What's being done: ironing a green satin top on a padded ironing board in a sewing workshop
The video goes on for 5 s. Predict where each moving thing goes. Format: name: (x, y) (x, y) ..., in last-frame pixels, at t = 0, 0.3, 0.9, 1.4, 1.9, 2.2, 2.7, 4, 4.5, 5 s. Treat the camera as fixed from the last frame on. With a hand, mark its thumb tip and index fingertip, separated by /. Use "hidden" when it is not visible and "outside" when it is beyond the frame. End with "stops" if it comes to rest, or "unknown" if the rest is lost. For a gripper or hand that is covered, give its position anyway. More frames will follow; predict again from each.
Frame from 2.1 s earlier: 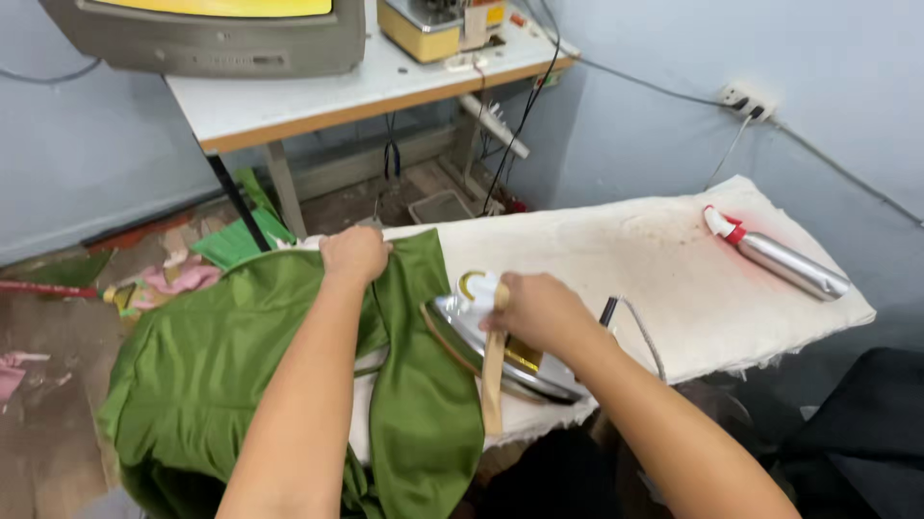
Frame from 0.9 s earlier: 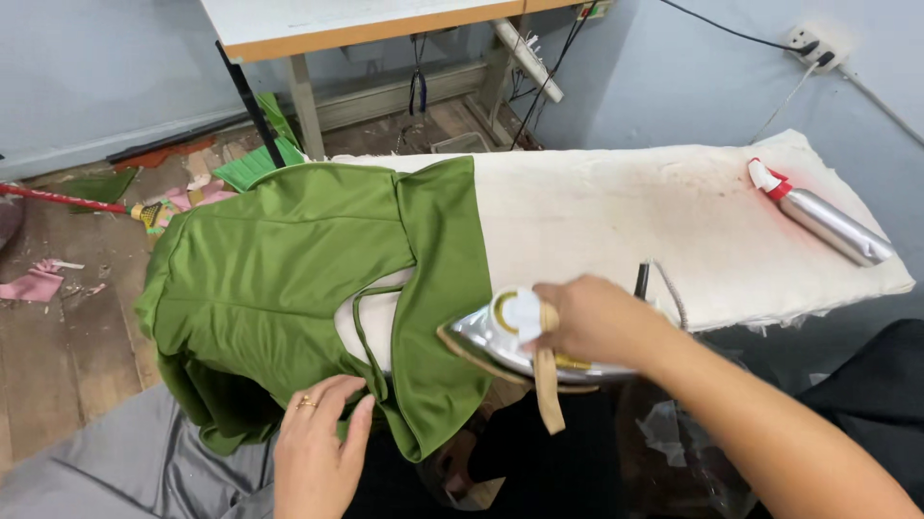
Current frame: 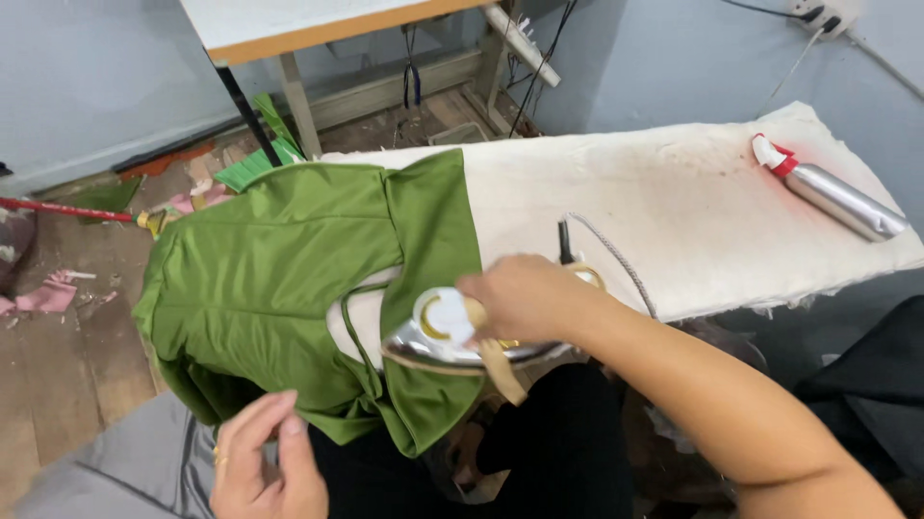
green satin top: (303, 288) (303, 288) (303, 288) (303, 288) (304, 299) (299, 309) (295, 313) (332, 299) (329, 294) (301, 308)
chrome and white clothes iron: (484, 329) (523, 263) (519, 264) (528, 260) (559, 240) (585, 241) (536, 253) (512, 220) (516, 255) (558, 297)
left hand: (285, 413)/(291, 398) (301, 449)/(310, 435) (333, 445)/(348, 431) (336, 452)/(344, 437) (512, 344)/(487, 296) (475, 357)/(495, 333) (440, 301)/(428, 279) (382, 203)/(372, 213) (379, 218)/(381, 204) (368, 230)/(382, 221)
right hand: (468, 353)/(483, 313) (503, 253)/(521, 237) (496, 249)/(512, 246) (505, 250)/(519, 241) (530, 217)/(558, 204) (571, 221)/(597, 210) (511, 242)/(526, 213) (486, 198)/(510, 179) (492, 243)/(505, 218) (537, 297)/(557, 269)

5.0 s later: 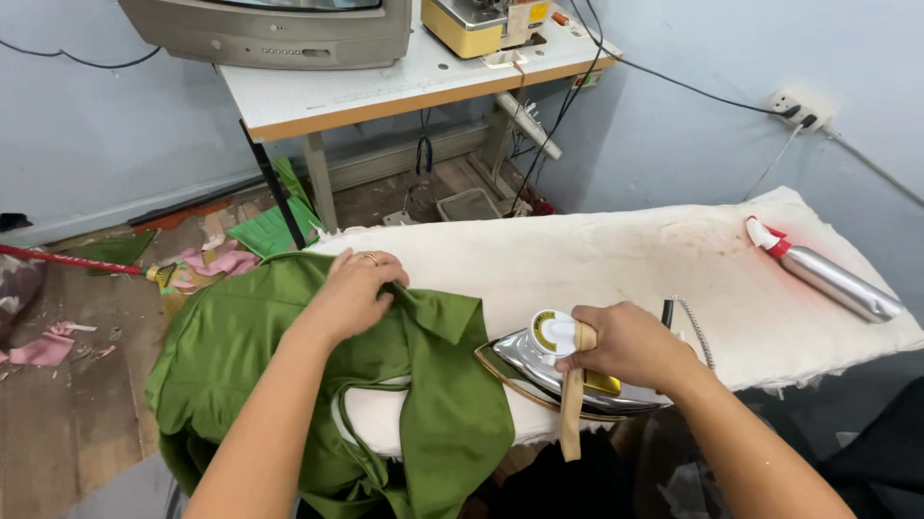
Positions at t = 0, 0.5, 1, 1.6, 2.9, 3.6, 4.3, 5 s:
green satin top: (321, 375) (356, 357) (353, 361) (362, 357) stops
chrome and white clothes iron: (580, 372) (548, 331) (523, 303) (534, 317) (537, 318) (553, 379) (563, 371) (544, 355)
left hand: (391, 298)/(405, 289) (404, 255)/(404, 257) (396, 261)/(396, 257) stops
right hand: (560, 372)/(578, 343) (524, 321)/(541, 298) (497, 283)/(514, 261) (510, 307)/(530, 284) (514, 306)/(532, 282) (535, 379)/(551, 346) (534, 361)/(555, 333) (521, 353)/(537, 324)

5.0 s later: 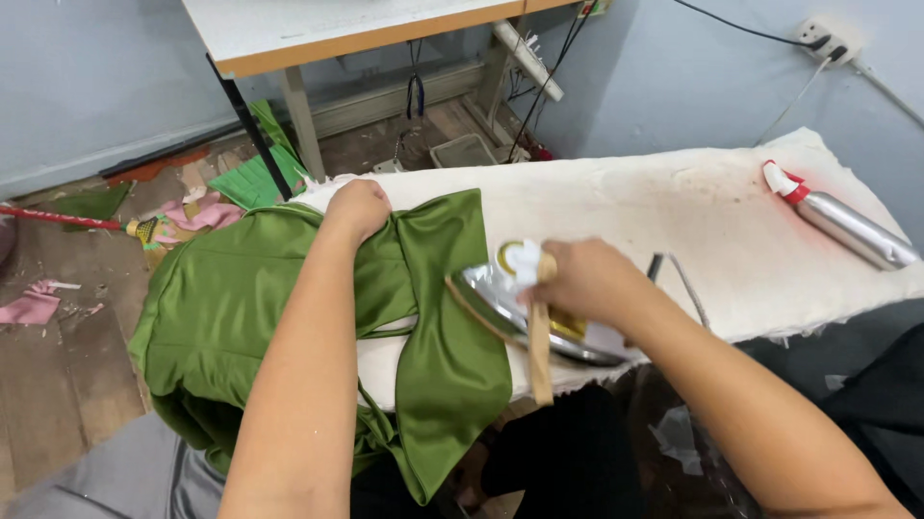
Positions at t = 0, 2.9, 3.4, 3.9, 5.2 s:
green satin top: (361, 310) (213, 427) stops
chrome and white clothes iron: (546, 310) (307, 303) (307, 314) (252, 326) (255, 308)
right hand: (522, 308)/(539, 278) (261, 294)/(289, 249) (265, 307)/(286, 263) (192, 299)/(224, 284) (219, 283)/(237, 257)

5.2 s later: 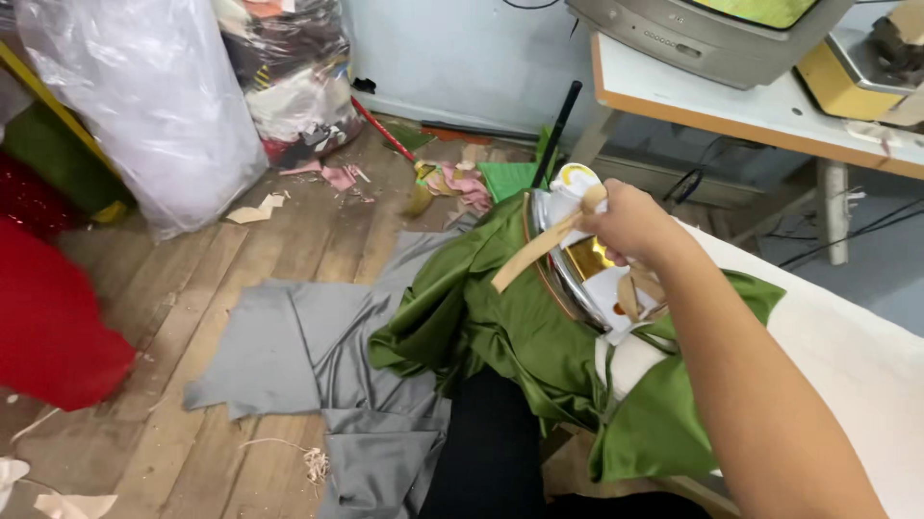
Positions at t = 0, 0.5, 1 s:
chrome and white clothes iron: (585, 259) (620, 284) (832, 443)
right hand: (584, 229)/(597, 220) (623, 255)/(624, 237) (817, 396)/(817, 384)

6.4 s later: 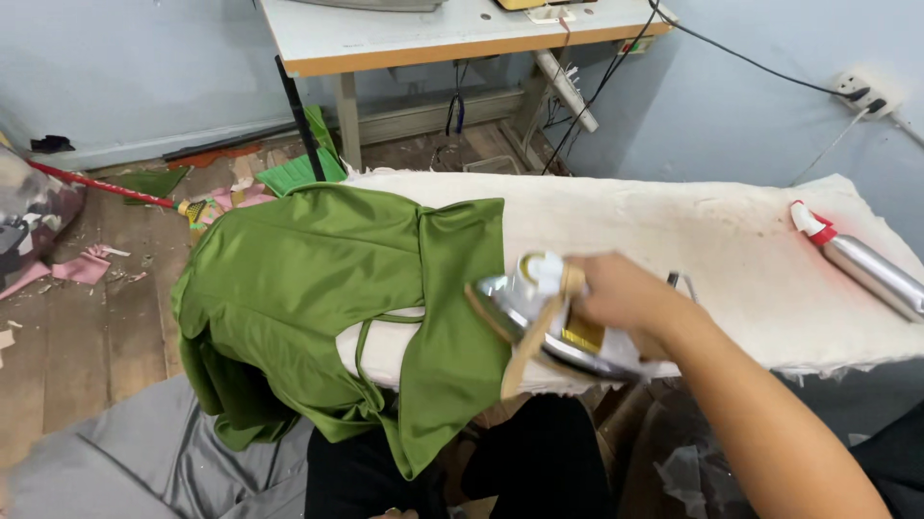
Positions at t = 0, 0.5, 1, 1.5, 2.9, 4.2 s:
green satin top: (335, 300) (335, 300) (335, 300) (335, 300) (280, 293) (293, 310)
chrome and white clothes iron: (566, 324) (590, 304) (685, 251) stops
right hand: (575, 312)/(558, 292) (598, 285)/(583, 265) (686, 216)/(714, 206) (569, 314)/(566, 316) (232, 431)/(219, 378) (407, 235)/(418, 219)

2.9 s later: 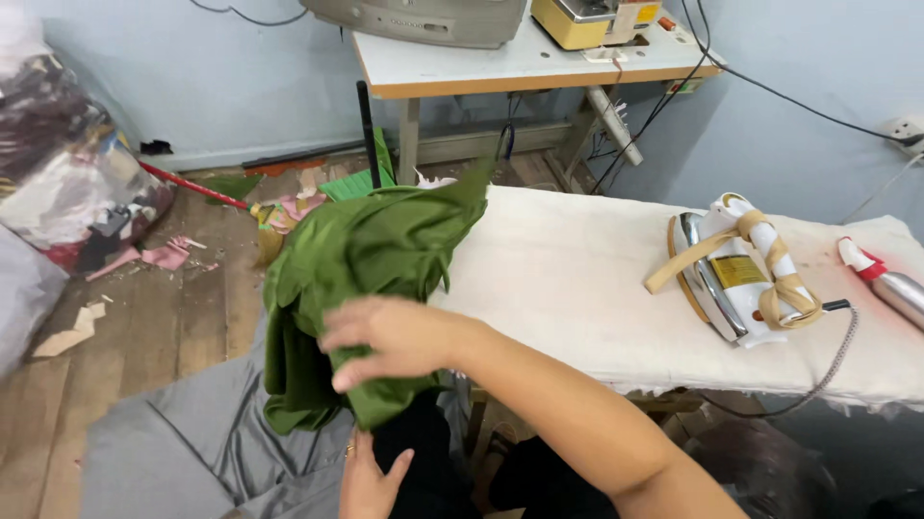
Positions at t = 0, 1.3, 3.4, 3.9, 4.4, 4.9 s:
green satin top: (368, 281) (375, 299) (465, 314) (446, 332) stops
chrome and white clothes iron: (739, 274) (739, 274) (739, 274) (739, 274) (724, 263) (419, 268)
left hand: (407, 448)/(369, 417) (327, 458)/(331, 450) (371, 472)/(380, 465) (407, 471)/(415, 467) unknown
right hand: (345, 380)/(328, 340) (480, 241)/(490, 228) (639, 276)/(641, 242) (762, 252)/(787, 241) (726, 234)/(732, 227) (397, 234)/(431, 226)

